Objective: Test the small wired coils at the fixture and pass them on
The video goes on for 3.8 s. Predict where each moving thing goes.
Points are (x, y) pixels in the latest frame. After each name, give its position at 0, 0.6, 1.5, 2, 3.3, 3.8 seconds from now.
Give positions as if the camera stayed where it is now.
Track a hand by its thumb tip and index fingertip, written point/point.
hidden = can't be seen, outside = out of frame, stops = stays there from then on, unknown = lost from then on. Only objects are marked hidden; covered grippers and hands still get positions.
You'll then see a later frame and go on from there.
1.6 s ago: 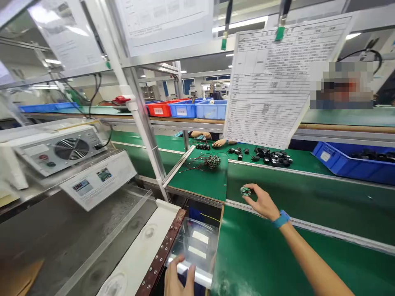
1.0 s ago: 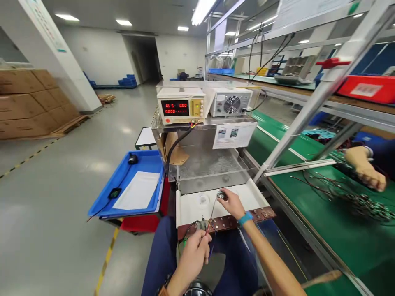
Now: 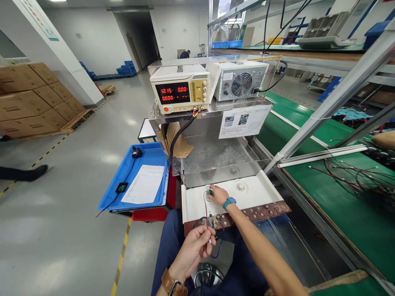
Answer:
left hand: (211, 229)/(214, 234) (223, 204)/(221, 207) (221, 208)/(221, 208) (219, 208)/(220, 207) stops

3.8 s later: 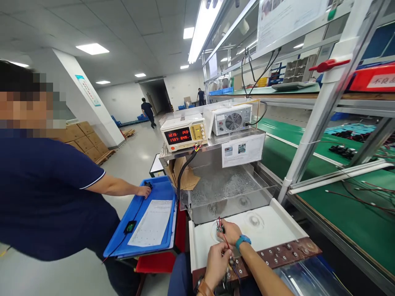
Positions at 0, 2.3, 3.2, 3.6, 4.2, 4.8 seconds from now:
left hand: (230, 251)/(234, 252) (276, 262)/(271, 252) outside unknown

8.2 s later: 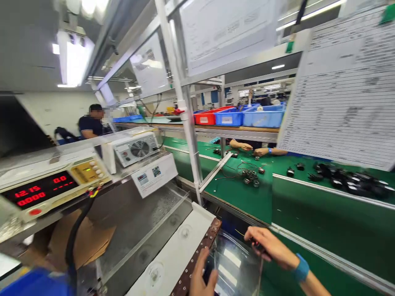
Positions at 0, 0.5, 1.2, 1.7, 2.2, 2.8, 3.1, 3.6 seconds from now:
small round coil with red and black wires: (255, 242) (151, 265) (138, 273) (141, 279) (143, 281) (150, 273) stops
left hand: (215, 269)/(210, 252) outside outside outside outside (156, 288)/(156, 290) (164, 289)/(164, 290) (165, 289)/(167, 290)
right hand: (248, 229)/(248, 241) (153, 262)/(157, 265) (141, 278)/(149, 266) (140, 281)/(152, 269) (142, 282)/(152, 272) (153, 285)/(152, 274) stops

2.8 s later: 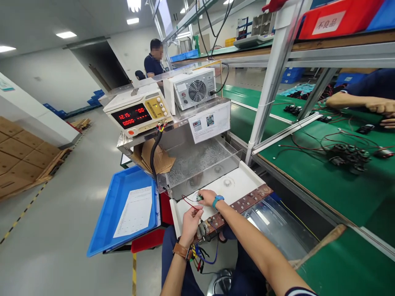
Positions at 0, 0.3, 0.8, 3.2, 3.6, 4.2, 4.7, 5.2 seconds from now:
small round coil with red and black wires: hidden hidden hidden outside outside (200, 202) (198, 199) (198, 199)
right hand: (199, 202)/(198, 196) (200, 202)/(199, 195) (200, 202)/(199, 195) outside outside (197, 197)/(200, 201) (202, 197)/(201, 194) (198, 203)/(200, 197)

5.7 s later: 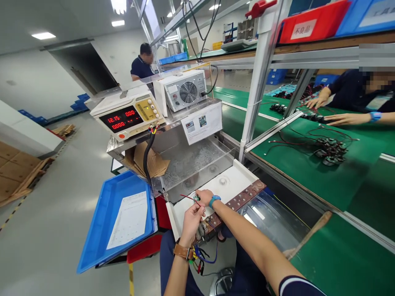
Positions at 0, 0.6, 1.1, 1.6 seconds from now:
left hand: (206, 205)/(205, 207) (211, 208)/(205, 217) stops

